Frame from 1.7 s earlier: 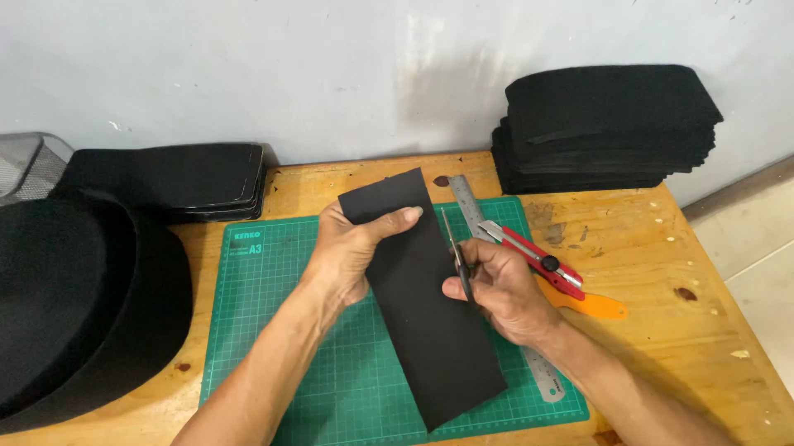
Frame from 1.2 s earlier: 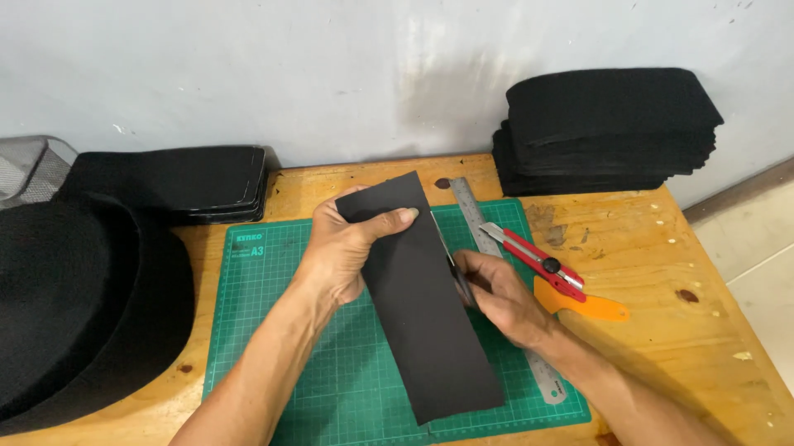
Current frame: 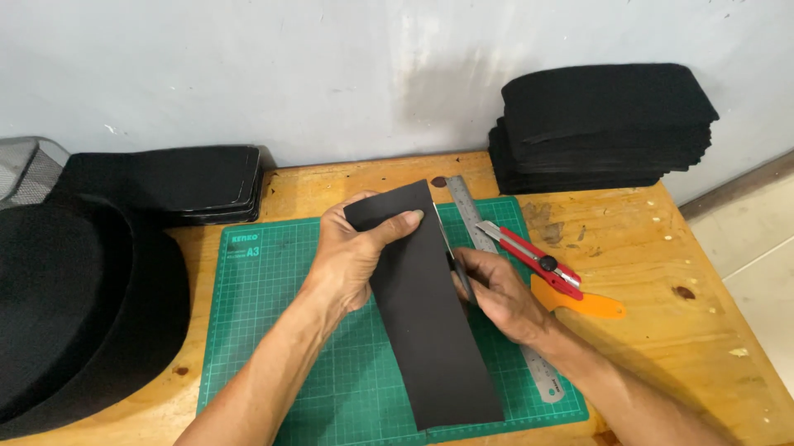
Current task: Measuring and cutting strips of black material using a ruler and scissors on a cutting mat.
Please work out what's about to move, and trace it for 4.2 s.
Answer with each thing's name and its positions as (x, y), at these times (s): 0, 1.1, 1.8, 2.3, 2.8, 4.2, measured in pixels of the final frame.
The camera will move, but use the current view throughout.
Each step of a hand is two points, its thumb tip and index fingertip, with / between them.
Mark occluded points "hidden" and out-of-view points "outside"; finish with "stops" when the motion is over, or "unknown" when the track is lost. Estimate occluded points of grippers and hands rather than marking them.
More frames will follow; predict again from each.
black rectangular material strip: (426, 307) (431, 318) (427, 319) (424, 281) (442, 238) (430, 244)
black-handled scissors: (452, 256) (457, 255) (457, 249) (457, 253) (475, 225) (474, 224)
left hand: (422, 218)/(404, 211) (435, 228)/(417, 222) (438, 233)/(417, 228) (409, 205)/(392, 201) (447, 272)/(441, 239) (447, 257)/(430, 232)
right hand: (445, 272)/(449, 290) (441, 272)/(451, 291) (447, 265)/(459, 290) (441, 267)/(452, 262) (459, 250)/(479, 231) (460, 249)/(481, 226)

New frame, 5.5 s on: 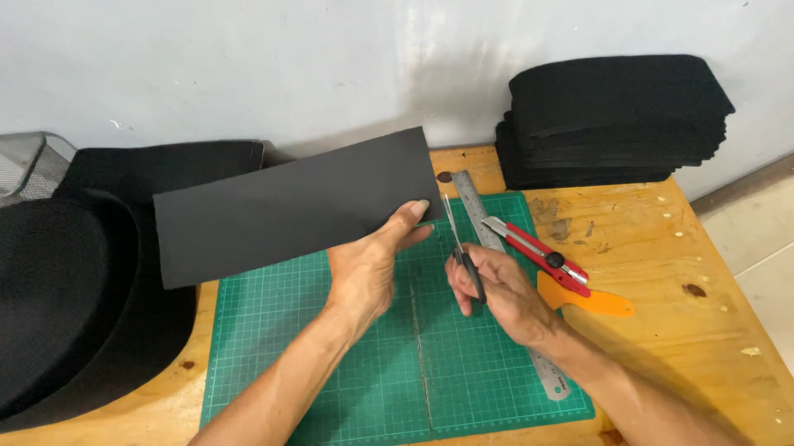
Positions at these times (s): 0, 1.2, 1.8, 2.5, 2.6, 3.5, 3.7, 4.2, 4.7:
black rectangular material strip: (301, 207) (297, 210) (300, 212) (306, 213) (307, 212) (317, 216) (311, 216) (293, 215) (290, 216)
left hand: (425, 209)/(402, 199) (431, 212)/(408, 202) (436, 214)/(414, 205) (449, 215)/(430, 216) (454, 213)/(431, 215) (462, 211)/(439, 220) (467, 213)/(435, 220) (435, 209)/(415, 206) (432, 210)/(410, 201)

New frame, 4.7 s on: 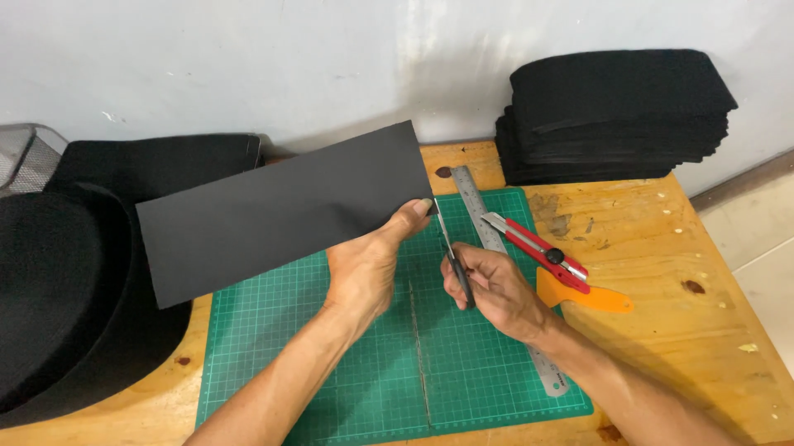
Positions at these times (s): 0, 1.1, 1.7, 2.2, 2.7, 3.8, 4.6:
black rectangular material strip: (288, 211) (306, 208) (338, 232) (347, 259) (360, 299) (361, 307) (406, 256)
black-handled scissors: (453, 255) (452, 249) (495, 221) (495, 218) (459, 242) (468, 239) (467, 243)
left hand: (432, 205)/(410, 196) (443, 212)/(427, 206) (481, 234)/(442, 215) (342, 167)/(389, 178) (404, 231)/(402, 238) (412, 261)/(393, 225) (391, 226)/(407, 234)
right hand: (441, 276)/(452, 297) (440, 271)/(449, 291) (471, 242)/(483, 241) (472, 245)/(487, 234) (442, 276)/(460, 260) (446, 272)/(461, 255) (446, 272)/(467, 257)

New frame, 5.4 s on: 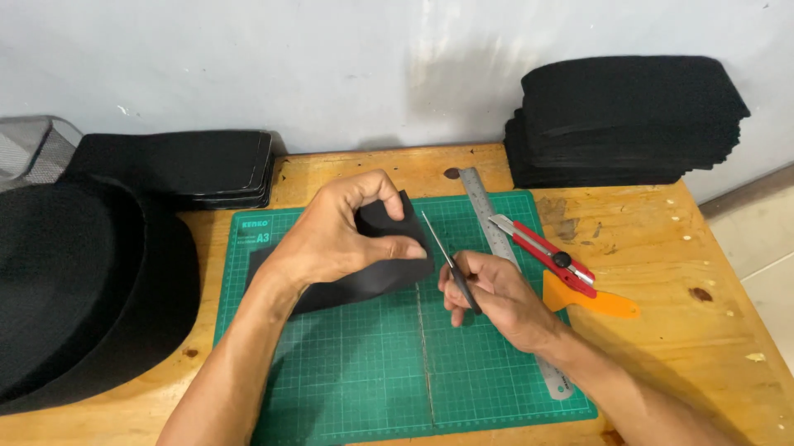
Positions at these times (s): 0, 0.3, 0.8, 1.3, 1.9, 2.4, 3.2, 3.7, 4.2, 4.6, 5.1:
black rectangular material strip: (345, 285) (338, 288) (347, 289) (342, 290) (352, 294) (355, 298) (356, 300) (314, 275) (296, 295) (292, 308) (292, 308)
black-handled scissors: (452, 264) (447, 267) (453, 266) (446, 270) (448, 270) (447, 268) (447, 272) (477, 251) (482, 249) (450, 260) (485, 226)
left hand: (414, 248)/(403, 218) (415, 244)/(399, 216) (407, 226)/(407, 214) (399, 239)/(389, 194) (405, 243)/(404, 204) (417, 248)/(415, 233) (419, 253)/(420, 241) (368, 212)/(370, 199) (362, 246)/(372, 223) (439, 262)/(425, 238) (379, 189)/(359, 230)
right hand: (441, 289)/(447, 295) (441, 294)/(453, 301) (445, 287)/(448, 300) (439, 292)/(454, 305) (436, 295)/(455, 309) (440, 294)/(453, 309) (440, 295)/(455, 310) (483, 269)/(489, 301) (484, 274)/(479, 285) (448, 288)/(475, 256) (466, 258)/(517, 240)

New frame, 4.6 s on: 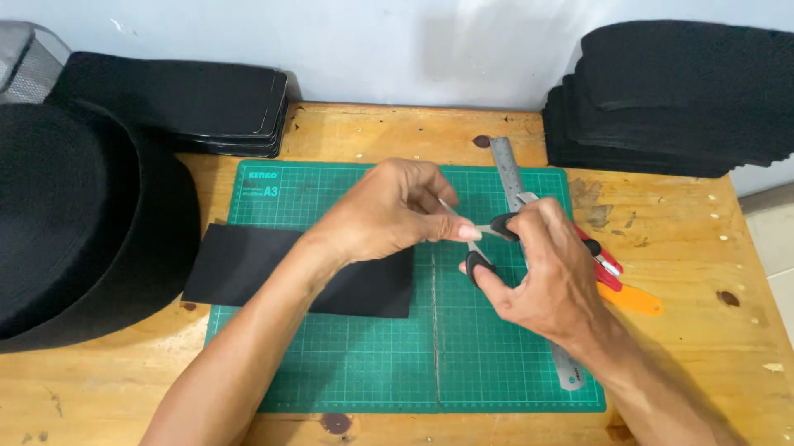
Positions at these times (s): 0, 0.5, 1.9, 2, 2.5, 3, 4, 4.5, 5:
black rectangular material strip: (301, 271) (301, 271) (419, 288) (420, 294) (496, 244) (472, 269) (494, 243) (505, 187) (431, 211)
black-handled scissors: (476, 235) (523, 203) (523, 202) (514, 208) (573, 175) (538, 187) (600, 172) (621, 162) (528, 193)
left hand: (470, 238)/(454, 208) (409, 149)/(382, 193) (456, 193)/(456, 195) (467, 196)/(463, 200) (470, 288)/(456, 221) (256, 374)/(190, 315) (425, 265)/(397, 272) (404, 185)/(386, 203) (358, 162)/(337, 164)
right hand: (470, 265)/(505, 234) (497, 235)/(557, 221) (501, 228)/(519, 208) (497, 234)/(518, 207) (556, 207)/(601, 183) (535, 220)/(572, 192) (573, 211)/(625, 189) (589, 195)/(642, 180) (516, 226)/(553, 201)

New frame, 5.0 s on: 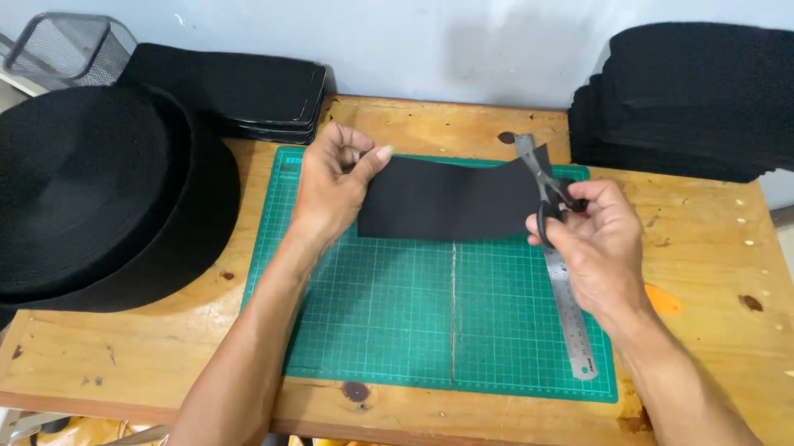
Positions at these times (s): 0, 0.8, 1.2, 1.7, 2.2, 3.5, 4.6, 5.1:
black rectangular material strip: (453, 198) (448, 225) (448, 225) (448, 225) (448, 225) (441, 232) (431, 284) (438, 302)
black-handled scissors: (547, 186) (495, 215) (476, 238) (486, 231) (556, 189) (493, 229) (510, 217) (503, 217)
left hand: (387, 149)/(368, 150) (480, 230)/(456, 179) (465, 234)/(460, 221) (460, 223)/(442, 186) (426, 200)/(412, 172) (486, 279)/(483, 208) (457, 227)/(444, 219) (476, 269)/(467, 232)
right hand: (534, 218)/(571, 195) (504, 245)/(537, 206) (483, 268)/(510, 220) (495, 264)/(524, 210) (550, 214)/(596, 185) (491, 256)/(513, 214) (489, 251)/(502, 236) (488, 250)/(510, 220)

